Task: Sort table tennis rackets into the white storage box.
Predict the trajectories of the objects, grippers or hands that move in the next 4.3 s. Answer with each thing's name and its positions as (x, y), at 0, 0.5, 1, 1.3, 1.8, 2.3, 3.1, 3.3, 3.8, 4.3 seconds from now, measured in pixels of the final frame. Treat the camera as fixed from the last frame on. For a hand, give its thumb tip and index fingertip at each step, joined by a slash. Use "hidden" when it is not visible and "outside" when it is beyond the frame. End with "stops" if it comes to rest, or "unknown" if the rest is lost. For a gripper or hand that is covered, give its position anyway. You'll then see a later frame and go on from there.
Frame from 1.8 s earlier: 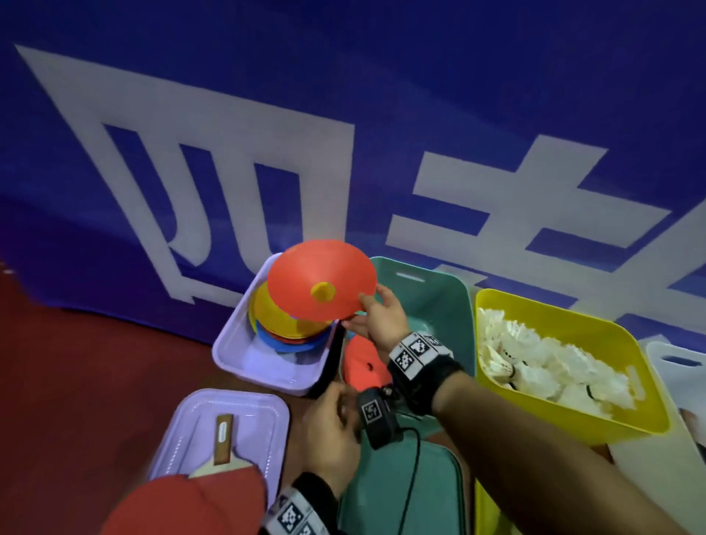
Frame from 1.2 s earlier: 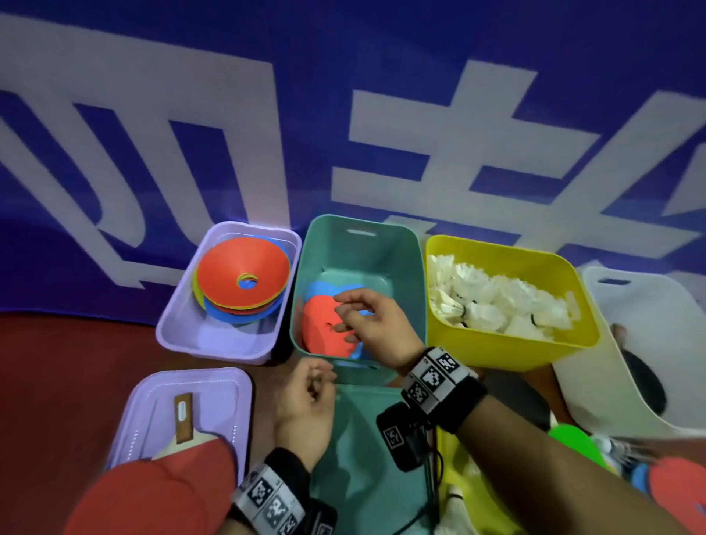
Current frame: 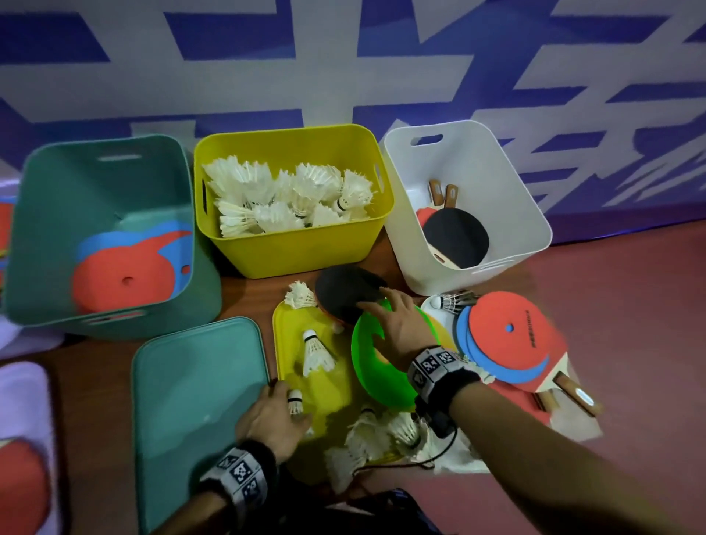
green marker cone: (386, 362) (378, 361) (310, 339) (247, 303) (85, 232) outside stops
white shuttlecock: (296, 406) (304, 403) (269, 378) (186, 350) (22, 333) (17, 350) (249, 175) stops
orange marker cone: (441, 334) (441, 334) (441, 334) (441, 334) (441, 334) (441, 334) (441, 334) (376, 363) (387, 360) (339, 328)
left hand: (312, 410)/(291, 385) (315, 420)/(303, 392) (281, 389)/(265, 372) (187, 363)/(163, 339) outside outside (230, 167)/(209, 151) (261, 247)/(261, 230) (348, 366)/(337, 369) (294, 345)/(289, 356)
right hand: (373, 336)/(361, 299) (369, 320)/(369, 314) (322, 290)/(317, 285) (272, 256)/(272, 251) (125, 222)/(115, 208) outside (363, 288)/(354, 287) (380, 312)/(378, 304) (421, 342)/(423, 317) (427, 340)/(427, 335)

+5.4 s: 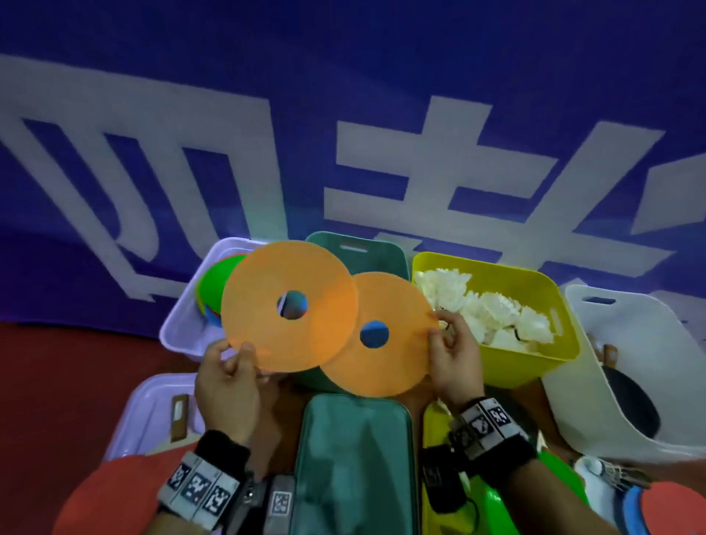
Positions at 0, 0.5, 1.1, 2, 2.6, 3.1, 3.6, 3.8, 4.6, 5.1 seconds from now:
orange marker cone: (290, 306) (213, 268) (227, 273) stops
orange marker cone: (377, 334) (277, 252) (256, 284) (262, 279) stops
red table tennis racket: (174, 454) (174, 454) (174, 454) (174, 454) (196, 468) (205, 434) (234, 371) (292, 338) (527, 328) (648, 365)
red flat disc: (110, 496) hidden hidden (108, 520) (147, 515) (186, 483) (184, 399) (219, 347) (335, 324) (332, 329)
left hand: (249, 341)/(245, 345) (172, 302)/(171, 303) (226, 298)/(214, 295) (175, 454)/(166, 446) (147, 501)/(80, 499) (116, 484)/(103, 483) (130, 407)/(123, 412) (167, 349)/(158, 356) (375, 333)/(385, 321) (487, 384)/(501, 382)
right hand: (432, 330)/(429, 320) (268, 272)/(270, 255) (276, 279)/(281, 271) (231, 431)/(227, 420) (191, 468)/(199, 424) (197, 437)/(201, 414) (241, 358)/(240, 339) (310, 322)/(315, 308) (576, 323)/(590, 318) outside

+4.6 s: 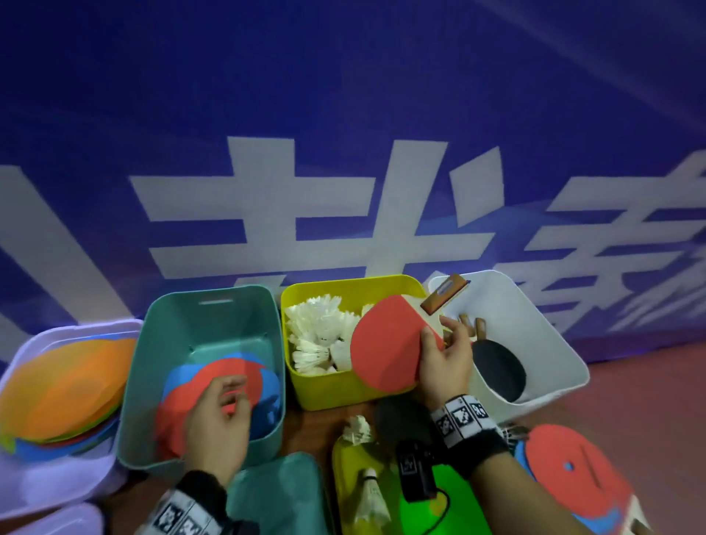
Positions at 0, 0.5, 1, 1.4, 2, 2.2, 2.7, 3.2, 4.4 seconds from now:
red table tennis racket: (395, 340) (505, 334) (482, 358) stops
green marker cone: (443, 504) (443, 504) (454, 509) (456, 510) (405, 477) (384, 462) (209, 379) (14, 402) (160, 403)
black table tennis racket: (402, 420) (402, 420) (402, 420) (402, 420) (416, 415) (422, 424) (357, 433) (229, 376) (507, 325)
left hand: (242, 401)/(248, 385) (369, 412)/(380, 407) (416, 499)/(404, 463) (408, 496)/(407, 496) (343, 490)/(348, 485) (321, 483)/(324, 483) (141, 427)/(137, 428) (6, 456)/outside (321, 437)/(327, 425)
right hand: (429, 326)/(439, 318) (542, 337)/(543, 337) (515, 372)/(507, 365) (469, 455)/(458, 447) (447, 457)/(451, 439) (444, 452)/(450, 440) (406, 453)/(415, 440) (269, 422)/(278, 405) (518, 350)/(519, 362)

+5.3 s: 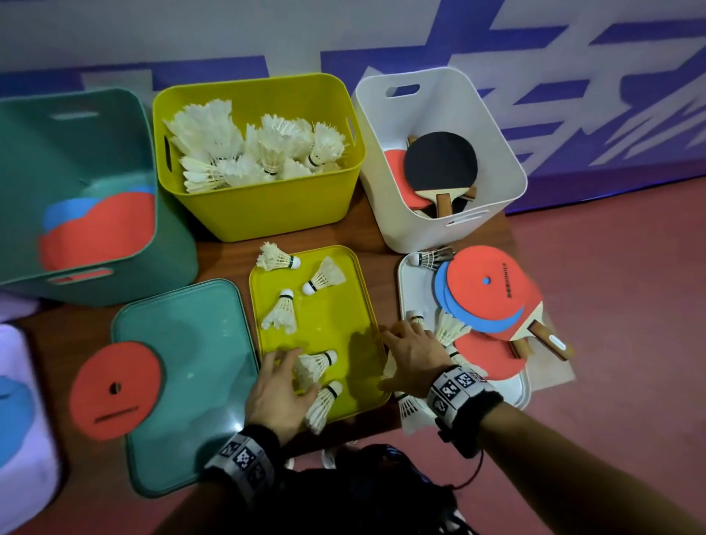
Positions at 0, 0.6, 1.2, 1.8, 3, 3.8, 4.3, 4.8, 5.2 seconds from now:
white shuttlecock: (314, 366) (315, 356) (249, 278) (206, 142) hidden hidden hidden hidden hidden
white shuttlecock: (392, 364) (378, 345) (284, 187) (272, 127) hidden hidden hidden hidden hidden
white shuttlecock: (281, 312) (281, 312) (281, 312) (281, 312) (283, 307) (241, 155) (194, 113) (190, 152) hidden
white shuttlecock: (324, 276) (324, 276) (324, 276) (324, 276) (323, 292) (310, 191) (304, 95) (288, 147) hidden
left hand: (319, 380)/(304, 347) (319, 367)/(299, 344) (266, 284)/(240, 260) (225, 149)/(191, 116) (296, 313)/(274, 301) (257, 174)/(230, 148) (211, 131)/(184, 114) (207, 180)/(184, 155) (271, 334)/(259, 323)
right hand: (378, 383)/(379, 336) (375, 331)/(378, 328) (302, 183)/(302, 188) (310, 162)/(311, 136) (327, 302)/(333, 284) (307, 213)/(317, 191) (292, 101)/(327, 96) (284, 199)/(281, 193) (288, 287)/(280, 268)

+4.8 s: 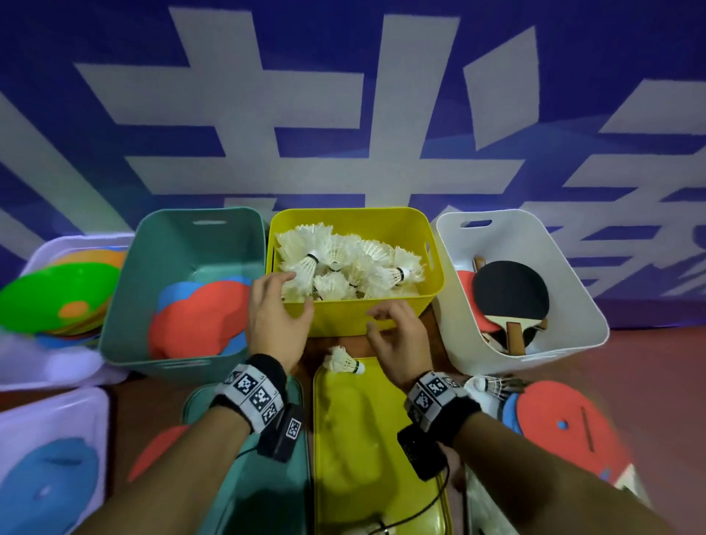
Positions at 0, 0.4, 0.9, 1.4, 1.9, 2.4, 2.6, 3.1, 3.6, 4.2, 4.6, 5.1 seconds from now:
white shuttlecock: outside outside outside (343, 481) (334, 362) (330, 250) (331, 276) hidden hidden hidden hidden hidden
white shuttlecock: (343, 362) (343, 362) (358, 365) (372, 367) (371, 337) (403, 222) (409, 239) hidden hidden hidden hidden hidden
white shuttlecock: outside outside outside outside outside outside outside outside outside outside outside (431, 515)
white shuttlecock: hidden hidden hidden hidden hidden hidden hidden hidden hidden (532, 500) (523, 484) (502, 459)
left hand: (310, 297)/(296, 275) (333, 450)/(323, 435) outside/(370, 491) (356, 487)/(343, 472) (345, 366)/(333, 349) (344, 254)/(321, 236) (347, 281)/(324, 259) (385, 408)/(378, 386) (425, 513)/(419, 485) outside/(474, 534) outside/(459, 528) (449, 531)/(437, 500)
right hand: (372, 322)/(370, 315) (352, 396)/(345, 373) (364, 406)/(356, 379) (370, 409)/(365, 386) (382, 372)/(377, 367) (385, 256)/(386, 239) (395, 276)/(395, 257) (433, 412)/(433, 391) (473, 479)/(471, 453) (538, 518)/(528, 480) (542, 499)/(528, 483) (536, 460)/(518, 453)

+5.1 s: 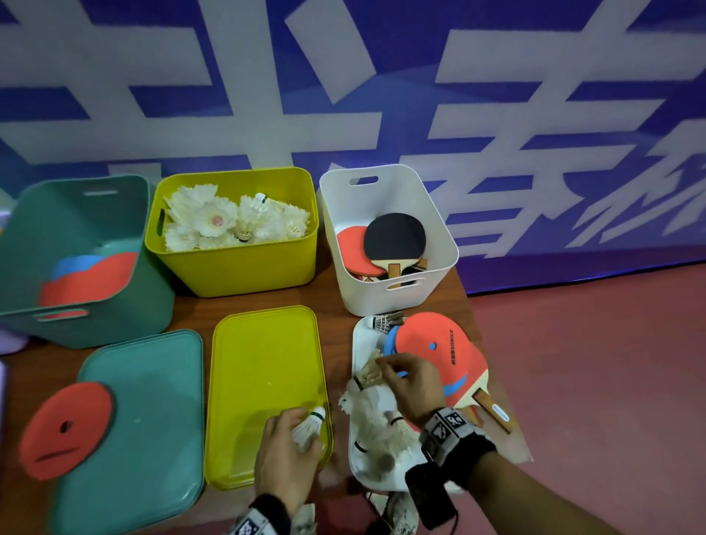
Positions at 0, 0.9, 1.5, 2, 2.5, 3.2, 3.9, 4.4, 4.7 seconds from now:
white shuttlecock: (308, 428) (211, 217) hidden hidden hidden hidden hidden hidden hidden
white shuttlecock: (368, 373) (270, 183) (277, 193) (277, 193) (277, 193) (277, 193) (277, 193) hidden hidden
white shuttlecock: (355, 399) (355, 399) (355, 399) (363, 399) (361, 398) (268, 325) (255, 227) stops
white shuttlecock: (376, 433) (376, 433) (376, 433) (376, 433) (371, 431) (313, 322) (285, 244) (268, 197) (268, 197)
left hand: (315, 434)/(306, 410) (218, 222)/(210, 206) (259, 235)/(249, 218) (374, 411)/(368, 382) (355, 397)/(358, 379) (246, 324)/(250, 323) (232, 218)/(223, 204) (270, 294)/(261, 278) (354, 378)/(348, 358)
right hand: (380, 362)/(376, 363) (258, 187)/(266, 167) (344, 280)/(334, 271) (389, 411)/(388, 394) (371, 450)/(370, 432) (324, 343)/(312, 331) (265, 217)/(269, 189) (327, 319)/(326, 306) (377, 388)/(369, 375)

